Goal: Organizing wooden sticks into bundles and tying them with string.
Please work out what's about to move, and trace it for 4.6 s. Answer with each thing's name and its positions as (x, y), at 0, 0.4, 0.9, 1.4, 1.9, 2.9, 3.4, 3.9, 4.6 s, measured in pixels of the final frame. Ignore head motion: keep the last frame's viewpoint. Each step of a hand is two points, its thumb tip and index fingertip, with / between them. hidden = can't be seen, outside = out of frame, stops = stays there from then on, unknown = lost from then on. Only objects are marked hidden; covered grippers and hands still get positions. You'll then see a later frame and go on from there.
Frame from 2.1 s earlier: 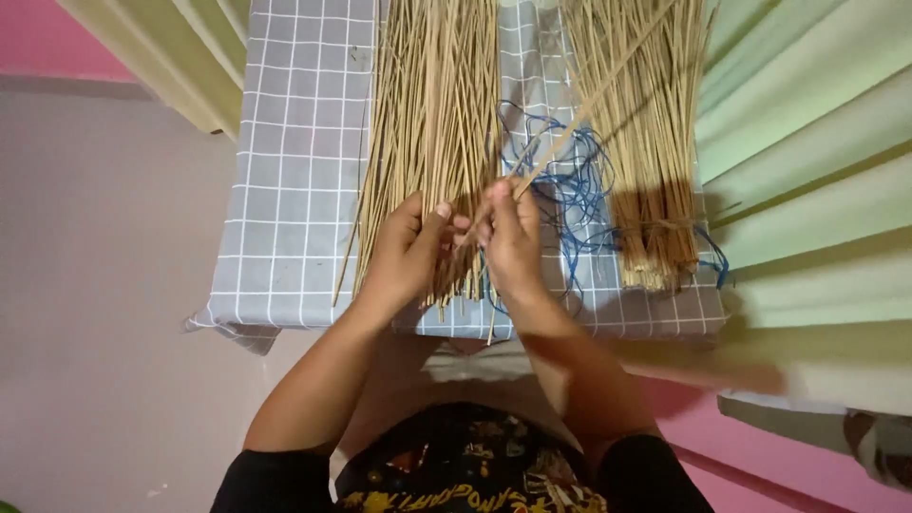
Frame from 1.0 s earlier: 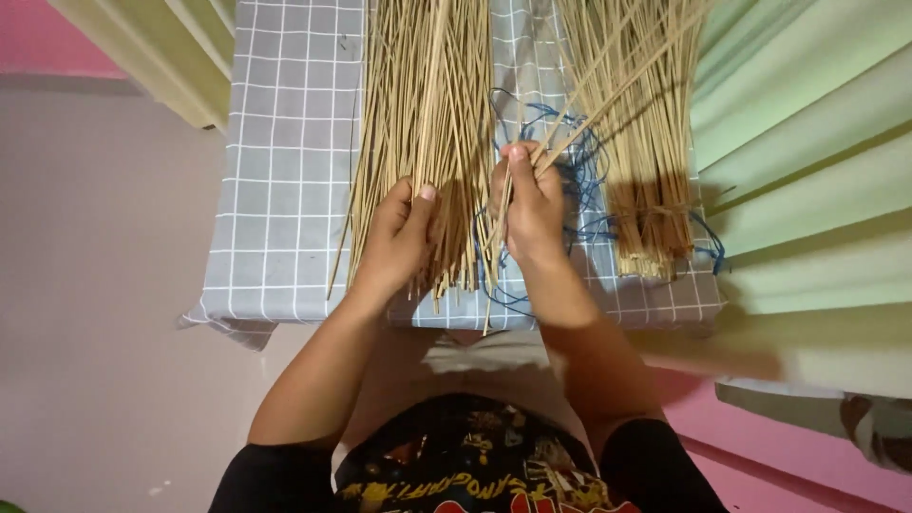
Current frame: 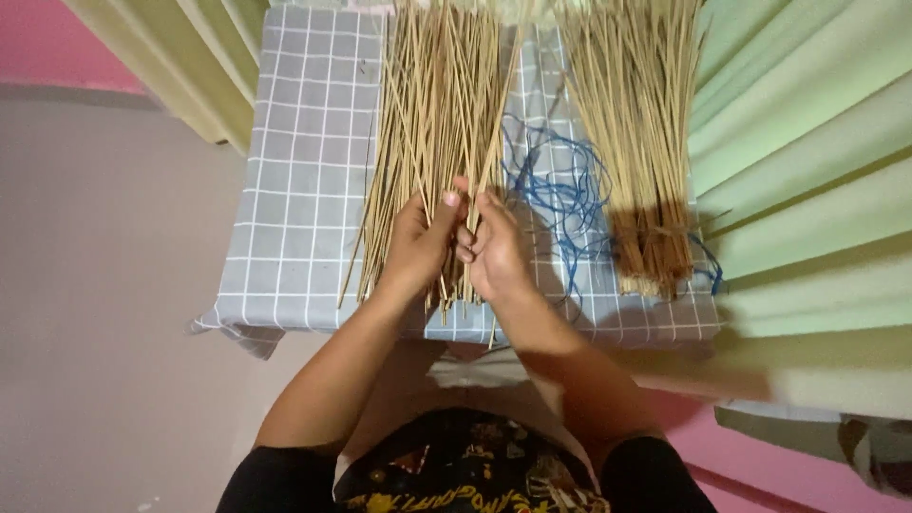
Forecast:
bunch of thin wooden sticks: (502, 114) (522, 113) (479, 124) (497, 112) (494, 91) (532, 121) (577, 161) (581, 142) (592, 138)
handful of thin wooden sticks: (432, 121) (427, 125) (448, 130) (442, 124) (443, 117) (450, 128) (442, 136) (445, 141) (444, 145)
left hand: (450, 188)/(457, 206) (480, 211)/(451, 199) (461, 205)/(464, 215) (459, 213)/(457, 222) (459, 211)/(458, 216) (463, 225)/(459, 223) (453, 225)/(446, 224) (462, 226)/(454, 226) (463, 229)/(453, 225)
right hand: (483, 190)/(461, 177) (478, 191)/(466, 179) (472, 196)/(474, 185) (474, 196)/(477, 186) (471, 196)/(474, 184) (475, 202)/(469, 204) (516, 211)/(514, 201) (531, 199)/(510, 204) (510, 199)/(495, 203)

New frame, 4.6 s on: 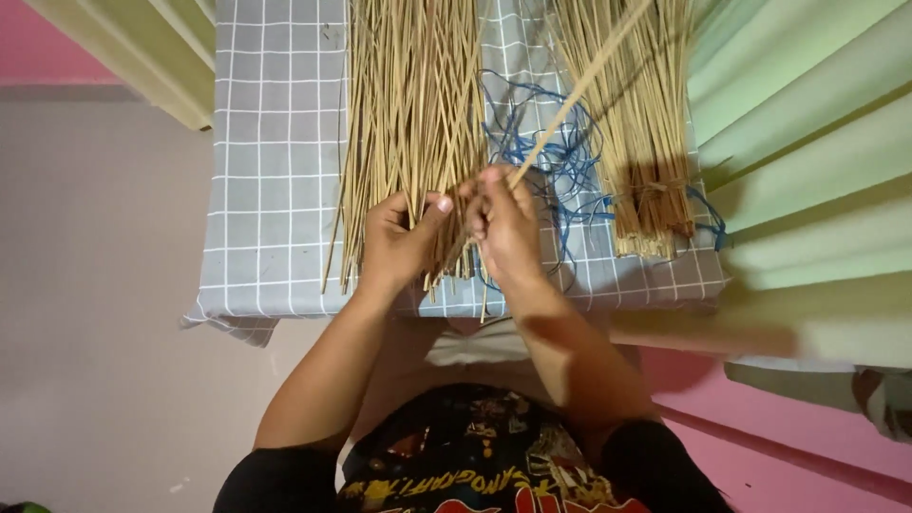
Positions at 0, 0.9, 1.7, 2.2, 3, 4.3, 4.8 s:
bunch of thin wooden sticks: (577, 94) (672, 106) (573, 109) (612, 106) (625, 110) (576, 119) (591, 114)
handful of thin wooden sticks: (420, 114) (428, 90) (471, 113) (449, 106) (437, 103) (487, 122) (467, 114)
left hand: (448, 203)/(438, 199) (425, 194)/(445, 203) (455, 209)/(467, 210) (432, 202)/(451, 217) (432, 199)/(447, 216) (459, 213)/(459, 213) (446, 203)/(452, 206)
right hand: (494, 167)/(479, 172) (618, 123)/(592, 168) (466, 183)/(456, 180) (511, 167)/(499, 171) (531, 149)/(502, 171) (473, 177)/(470, 179) (499, 161)/(490, 167)

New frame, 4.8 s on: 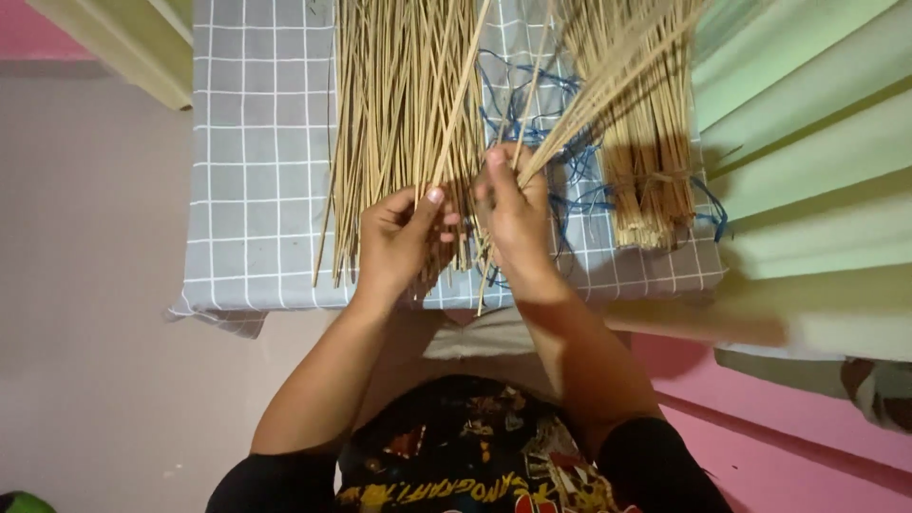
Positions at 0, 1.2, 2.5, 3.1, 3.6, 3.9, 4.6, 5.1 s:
bunch of thin wooden sticks: (591, 97) (586, 98) (614, 72) (650, 87) (652, 92) (667, 83) (685, 66) (682, 86)
handful of thin wooden sticks: (460, 97) (510, 113) hidden hidden hidden hidden hidden hidden
small bunch of wooden sticks: hidden hidden hidden (345, 108) (306, 85) (279, 62) (351, 61) (286, 63)
left hand: (439, 192)/(446, 194) (455, 209)/(473, 214) (372, 180)/(352, 173) (347, 181)/(342, 182) (310, 161)/(312, 167) (297, 133)/(307, 143) (341, 172)/(335, 175) (294, 157)/(300, 157)
right hand: (495, 147)/(485, 153) (482, 152)/(476, 167) (537, 150)/(521, 179) (573, 138)/(544, 161) (565, 144)/(537, 168) stops

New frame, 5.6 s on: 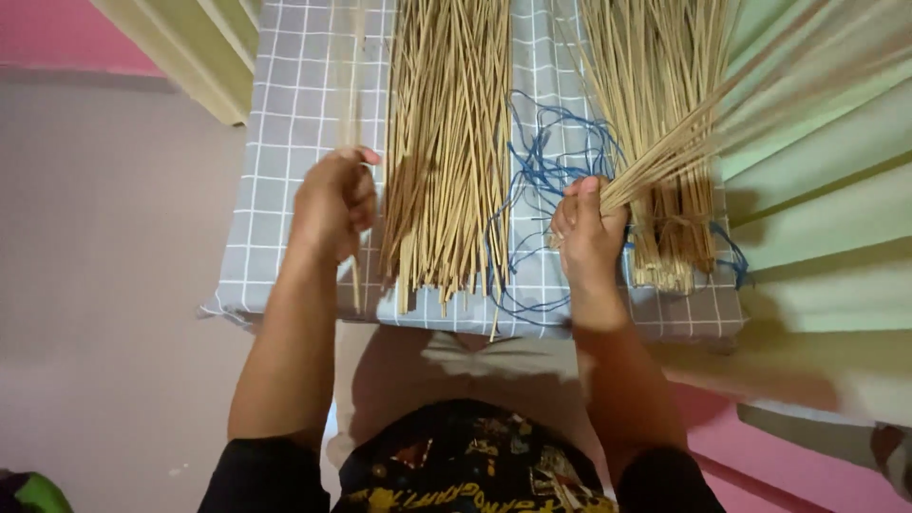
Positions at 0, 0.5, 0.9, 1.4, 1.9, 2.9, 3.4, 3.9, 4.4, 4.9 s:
bunch of thin wooden sticks: (705, 131) (476, 122) (583, 114) (700, 256) (602, 117) (604, 135) (592, 131) (617, 140) (628, 135) (609, 140)
small bunch of wooden sticks: (349, 86) (359, 66) (365, 95) (345, 115) (458, 118) (491, 135) (486, 137) (457, 136) (463, 139) (465, 148)
left hand: (349, 155)/(374, 156) (386, 124)/(408, 122) (423, 168)/(446, 173) (410, 177)/(440, 177) (454, 190)/(471, 197) (491, 234)/(499, 236) (479, 230)/(490, 251) (449, 221)/(468, 222) (456, 226)/(470, 227) (457, 230)/(471, 223)
right hand: (598, 177)/(571, 197) (457, 245)/(444, 273) (474, 223)/(464, 239) (530, 219)/(523, 204) (540, 198)/(529, 184) (499, 216)/(496, 208) (500, 215)/(499, 215) (536, 207)/(520, 205) (541, 209)/(523, 213) (536, 212)/(513, 214)

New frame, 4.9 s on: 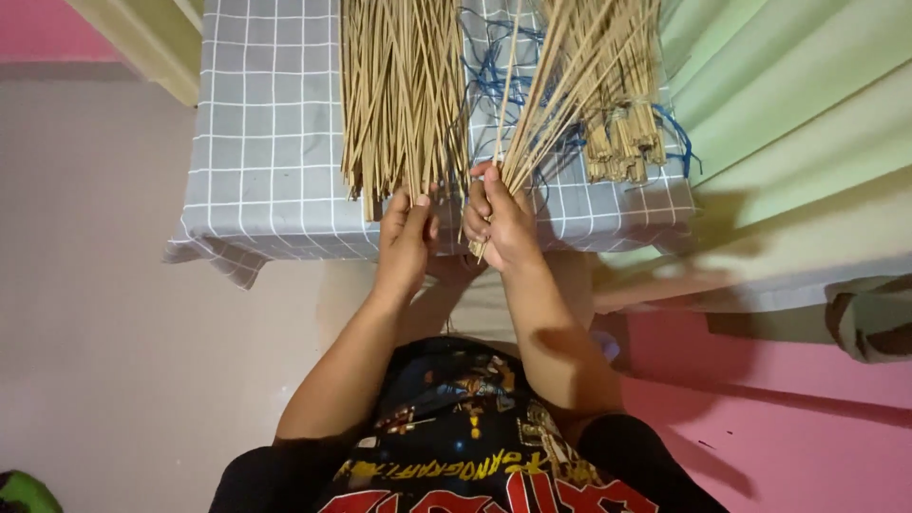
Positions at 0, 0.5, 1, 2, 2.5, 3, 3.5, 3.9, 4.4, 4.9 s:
bunch of thin wooden sticks: (559, 83) (562, 81) (528, 93) (519, 108) (552, 90) (536, 110) (542, 111) (553, 104) (540, 105) (559, 117)
small bunch of wooden sticks: (416, 111) (420, 108) (417, 121) (454, 141) (427, 123) (450, 141) (451, 137) (429, 142) (425, 149) hidden
left hand: (421, 197)/(434, 189) (425, 200)/(437, 194) (423, 205)/(440, 207) (437, 218)/(446, 224) (427, 206)/(437, 213) (444, 216)/(449, 221) (452, 222)/(452, 222) (440, 217)/(446, 217) (437, 220)/(445, 218) (437, 224)/(452, 232)
right hand: (496, 167)/(474, 173) (498, 166)/(477, 175) (460, 172)/(452, 174) (442, 188)/(448, 184) (487, 159)/(475, 163) (458, 181)/(454, 186) (457, 178)/(460, 171) (484, 166)/(470, 175) (466, 177)/(453, 184) (484, 166)/(471, 176)

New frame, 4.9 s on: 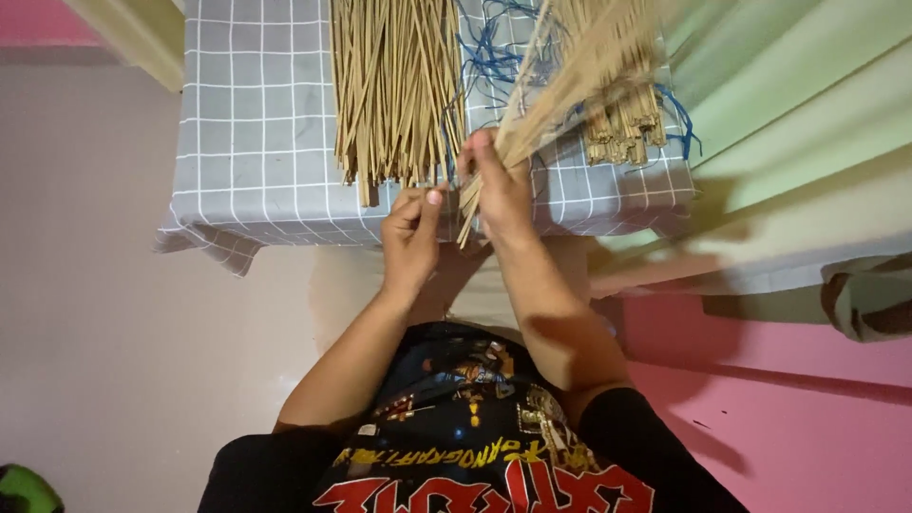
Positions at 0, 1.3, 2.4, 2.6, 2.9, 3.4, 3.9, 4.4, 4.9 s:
bunch of thin wooden sticks: (567, 78) (658, 26) outside outside (597, 22) (601, 28) (589, 27) (551, 33) (541, 34)
few thin wooden sticks: hidden hidden hidden (320, 54) (314, 45) (275, 31) (256, 9) outside outside
left hand: (436, 194)/(451, 203) (337, 110)/(338, 103) (325, 106)/(322, 116) (326, 98)/(314, 119) (307, 118)/(305, 126) (279, 131)/(278, 143) (247, 116)/(230, 104) (212, 101)/(189, 73) (160, 49)/(160, 54)
right hand: (485, 132)/(472, 143) (603, 14)/(596, 54) outside (556, 2)/(545, 45) (538, 93)/(522, 135) (533, 110)/(520, 146) (524, 117)/(512, 152) (499, 126)/(492, 160) (492, 135)/(487, 158)

